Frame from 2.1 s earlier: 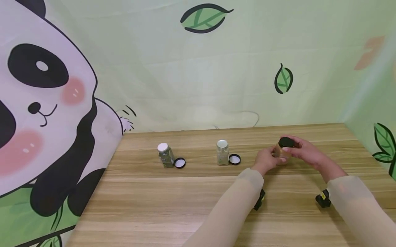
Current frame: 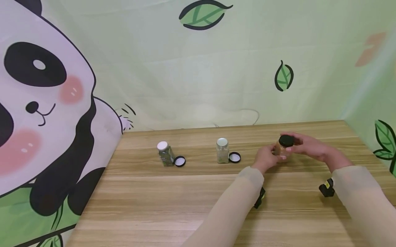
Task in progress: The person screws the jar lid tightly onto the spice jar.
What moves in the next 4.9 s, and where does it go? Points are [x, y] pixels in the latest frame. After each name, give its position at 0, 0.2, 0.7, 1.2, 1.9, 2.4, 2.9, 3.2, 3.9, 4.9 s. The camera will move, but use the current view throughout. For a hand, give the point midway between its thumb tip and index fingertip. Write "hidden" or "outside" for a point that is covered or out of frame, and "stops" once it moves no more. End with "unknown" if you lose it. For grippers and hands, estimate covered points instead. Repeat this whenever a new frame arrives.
left hand: [273, 149] [273, 149] [273, 149] [272, 148] [273, 149] [272, 148] [272, 148] [272, 149] [266, 147] [265, 164]
right hand: [274, 141] [274, 140] [273, 140] [274, 139] [274, 138] [274, 138] [275, 139] [275, 139] [285, 136] [276, 157]

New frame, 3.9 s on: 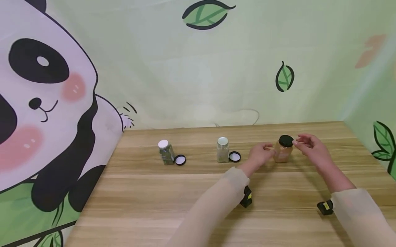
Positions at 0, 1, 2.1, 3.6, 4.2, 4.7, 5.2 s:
left hand: [266, 147] [265, 163] [232, 164] [213, 145] [215, 146] [217, 147] [219, 150]
right hand: [285, 136] [276, 157] [253, 163] [232, 149] [230, 151] [229, 153] [228, 154]

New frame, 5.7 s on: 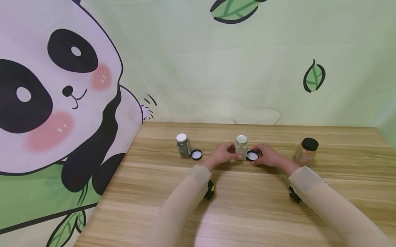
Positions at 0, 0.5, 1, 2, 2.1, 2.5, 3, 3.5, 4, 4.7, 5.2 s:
small black lid with white liner: [252, 155] [254, 153] [257, 148] [255, 143] [255, 143] [254, 142] [255, 142] [254, 140] [252, 138] [245, 134] [243, 136]
right hand: [245, 154] [246, 153] [248, 147] [247, 142] [247, 142] [246, 142] [246, 141] [245, 140] [242, 137] [237, 133] [235, 134]

